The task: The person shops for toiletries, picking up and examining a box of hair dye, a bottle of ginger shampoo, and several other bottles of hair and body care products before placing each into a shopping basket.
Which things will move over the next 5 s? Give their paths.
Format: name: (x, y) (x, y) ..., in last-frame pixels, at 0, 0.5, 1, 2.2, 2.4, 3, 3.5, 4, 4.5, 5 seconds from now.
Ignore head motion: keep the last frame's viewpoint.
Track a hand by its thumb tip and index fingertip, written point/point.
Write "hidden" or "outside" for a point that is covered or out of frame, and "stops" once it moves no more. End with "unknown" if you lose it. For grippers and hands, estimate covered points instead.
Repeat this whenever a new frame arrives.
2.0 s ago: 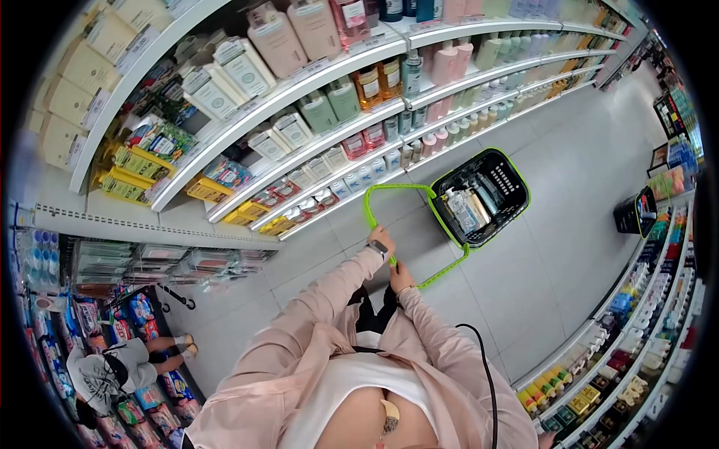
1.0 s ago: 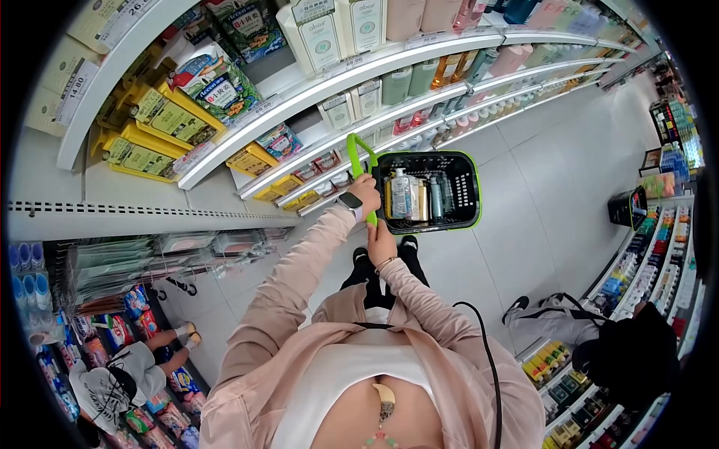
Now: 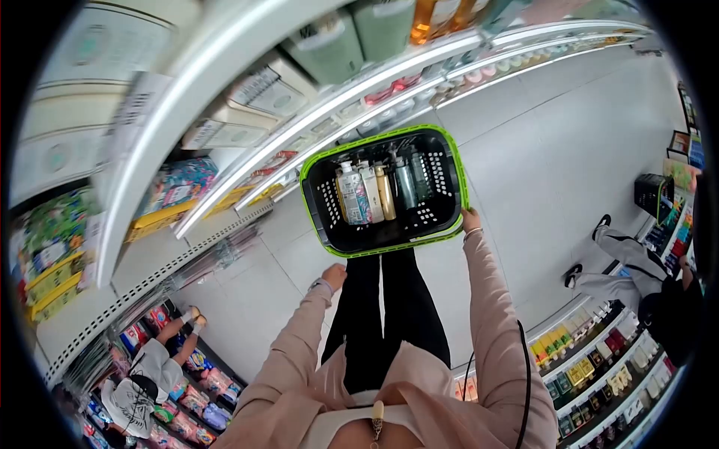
blue and pink patterned ginger shampoo bottle: (353, 195) (352, 189) (350, 188) (236, 411) (224, 443) (170, 394) (143, 347) (186, 332) (187, 289) (176, 235)
left hand: (346, 271)/(346, 267) (355, 212)/(347, 204) (362, 191)/(330, 186) (215, 386)/(222, 337) (199, 429)/(185, 392) (147, 404)/(124, 366) (88, 367)/(91, 349) (159, 397)/(132, 374) (200, 365)/(179, 362) (183, 305)/(163, 300)
right hand: (461, 207)/(466, 206) (425, 200)/(427, 190) (366, 211)/(365, 214) (326, 401)/(313, 360) (312, 436)/(295, 387) (242, 402)/(226, 351) (225, 340)/(220, 288) (254, 307)/(250, 256) (235, 256)/(224, 252) (224, 215)/(210, 215)

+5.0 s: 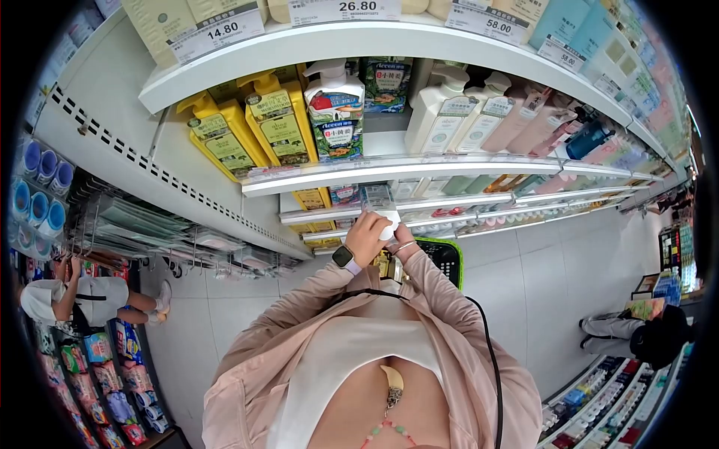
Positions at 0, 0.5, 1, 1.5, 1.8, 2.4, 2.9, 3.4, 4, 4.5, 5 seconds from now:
blue and pink patterned ginger shampoo bottle: (380, 208) (376, 197) (377, 188) stops
left hand: (387, 237)/(389, 224) (388, 210)/(387, 191) (382, 177)/(377, 170) (384, 176)/(378, 167) (377, 170)/(373, 165) (348, 168)/(346, 160) (344, 168)/(339, 158) (347, 169)/(339, 157) (349, 180)/(343, 167) (349, 191)/(347, 177) (317, 297)/(316, 293)
right hand: (389, 219)/(379, 215) (389, 210)/(382, 204) (394, 228)/(386, 223) (407, 235)/(401, 231) (408, 241)/(401, 238) (410, 251)/(405, 248) (414, 256)/(409, 253) (413, 256)/(408, 254) (408, 255)/(403, 251) (409, 263)/(404, 262) (409, 322)/(410, 323)

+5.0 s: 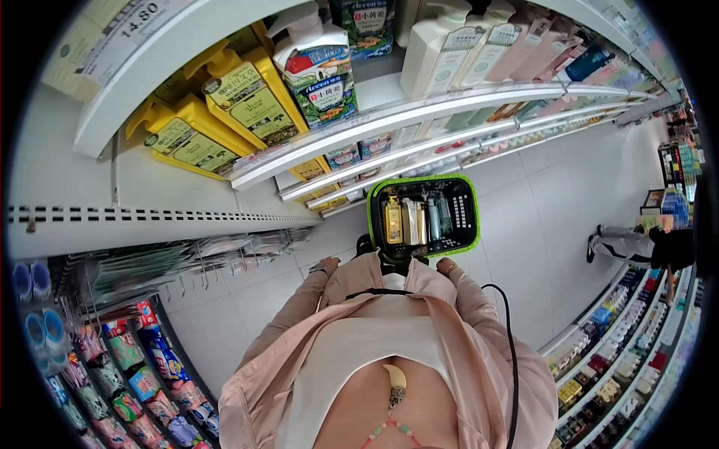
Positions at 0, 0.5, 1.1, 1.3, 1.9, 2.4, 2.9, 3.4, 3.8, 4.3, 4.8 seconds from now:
black shopping basket with green handle: (424, 217) (424, 217) (424, 217) (424, 217) (432, 214) (446, 214) (428, 216) (432, 214) (445, 209) (470, 207) (463, 209)
left hand: (340, 266)/(338, 262) (333, 279)/(333, 277) (333, 286)/(332, 289) (358, 253)/(354, 249) (381, 242)/(379, 237) (421, 247)/(418, 245) (365, 251)/(362, 252) (390, 252)/(382, 243) (399, 246)/(392, 245) (390, 240)/(391, 235) (366, 256)/(350, 235)
right hand: (435, 266)/(436, 266) (426, 277)/(427, 278) (399, 261)/(398, 261) (407, 266)/(407, 266) (423, 279)/(423, 279) (422, 266)/(427, 258) (466, 247)/(477, 244) (474, 232)/(483, 234) (495, 239)/(487, 241) (396, 278)/(392, 276) (353, 287)/(358, 293)

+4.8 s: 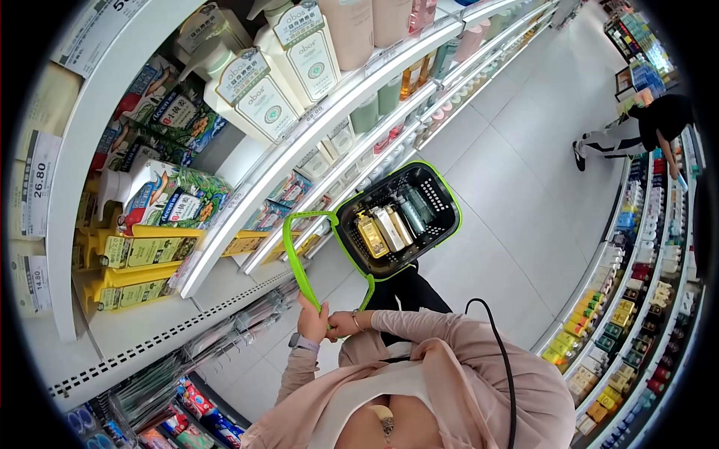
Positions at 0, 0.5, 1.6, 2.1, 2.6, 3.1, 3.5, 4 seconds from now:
black shopping basket with green handle: (395, 220) (404, 215) (427, 214) (421, 220) (424, 221) (425, 205) (420, 214) (423, 209)
yellow pump bottle: (371, 235) (371, 235) (371, 235) (371, 235) (371, 235) (371, 235) (371, 235) (403, 221)
left hand: (325, 305)/(302, 291) (340, 293)/(318, 279) (367, 260)/(346, 244) (429, 257)/(412, 248) (410, 305)/(393, 286) (319, 327)/(308, 323) (302, 323)/(290, 324) (397, 219)/(396, 214)
right hand: (325, 337)/(335, 339) (341, 324)/(350, 328) (362, 292)/(370, 297) (424, 280)/(432, 283) (405, 327)/(412, 315) (347, 342)/(350, 336) (396, 277)/(394, 282) (412, 235)/(412, 240)

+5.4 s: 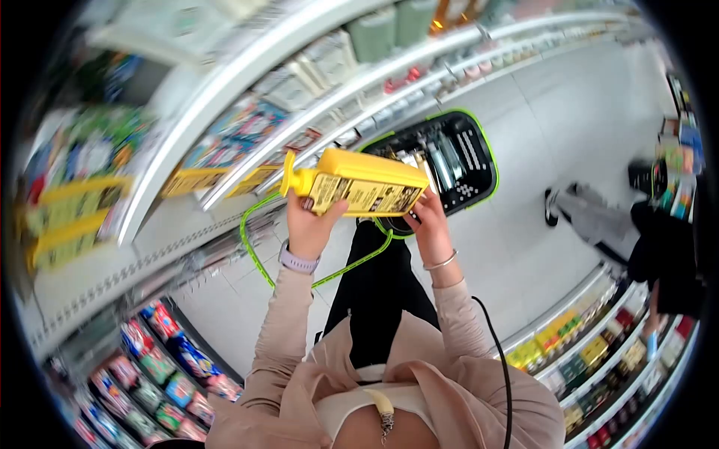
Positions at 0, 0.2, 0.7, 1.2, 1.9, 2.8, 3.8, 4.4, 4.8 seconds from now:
black shopping basket with green handle: (433, 171) (433, 171) (433, 171) (433, 171) (433, 171) (433, 171) (433, 171) (433, 171) (404, 192)
yellow pump bottle: (359, 186) (275, 254) (174, 307) (169, 289) (165, 255) (170, 212) (178, 201) stops
left hand: (344, 203)/(320, 177) (262, 290)/(228, 269) (150, 336)/(133, 324) (119, 315)/(124, 298) (164, 293)/(144, 284) (154, 234)/(141, 229) (147, 207)/(136, 197) (263, 281)/(251, 269) (270, 285)/(264, 282)
right hand: (420, 203)/(419, 183) (344, 251)/(343, 228) (222, 330)/(221, 311) (203, 307)/(204, 298) (166, 256)/(159, 259) (174, 223)/(165, 230) (256, 262)/(250, 260) (359, 271)/(355, 269) (410, 329)/(414, 327)

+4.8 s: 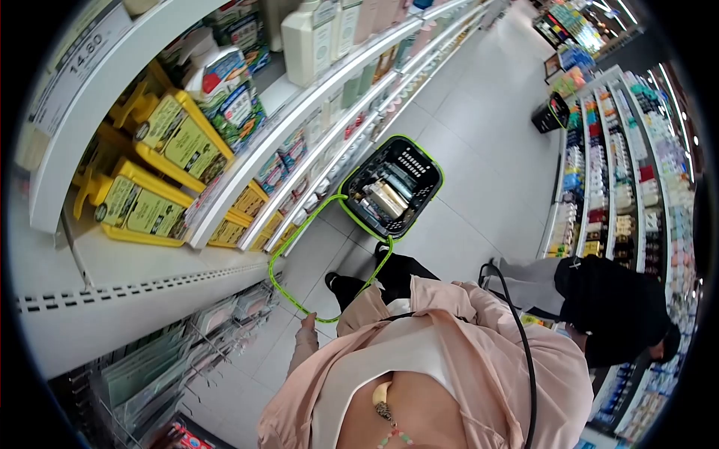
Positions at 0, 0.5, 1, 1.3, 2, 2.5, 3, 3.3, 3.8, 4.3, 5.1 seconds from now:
black shopping basket with green handle: (392, 189) (392, 188) (397, 185) (405, 185) (430, 185) (433, 184) (429, 177) (425, 176) (405, 178) (395, 182) (403, 175)
left hand: (316, 313)/(306, 320) (316, 307)/(315, 310) (322, 309)/(318, 306) (324, 310)/(321, 308) (383, 296)/(374, 294) (429, 230)/(424, 233) (442, 236)/(433, 237) (389, 216)/(388, 217) (351, 198)/(346, 197) (326, 206)/(321, 208) (360, 213)/(359, 219)
right hand: (447, 287)/(448, 286) (444, 291)/(445, 289) (445, 278)/(446, 277) (457, 271)/(456, 271) (463, 272)/(461, 273) (465, 267)/(462, 268) (442, 222)/(433, 229) (430, 251)/(423, 261) (392, 248)/(398, 263) (363, 244)/(375, 260) (370, 236)/(376, 243)

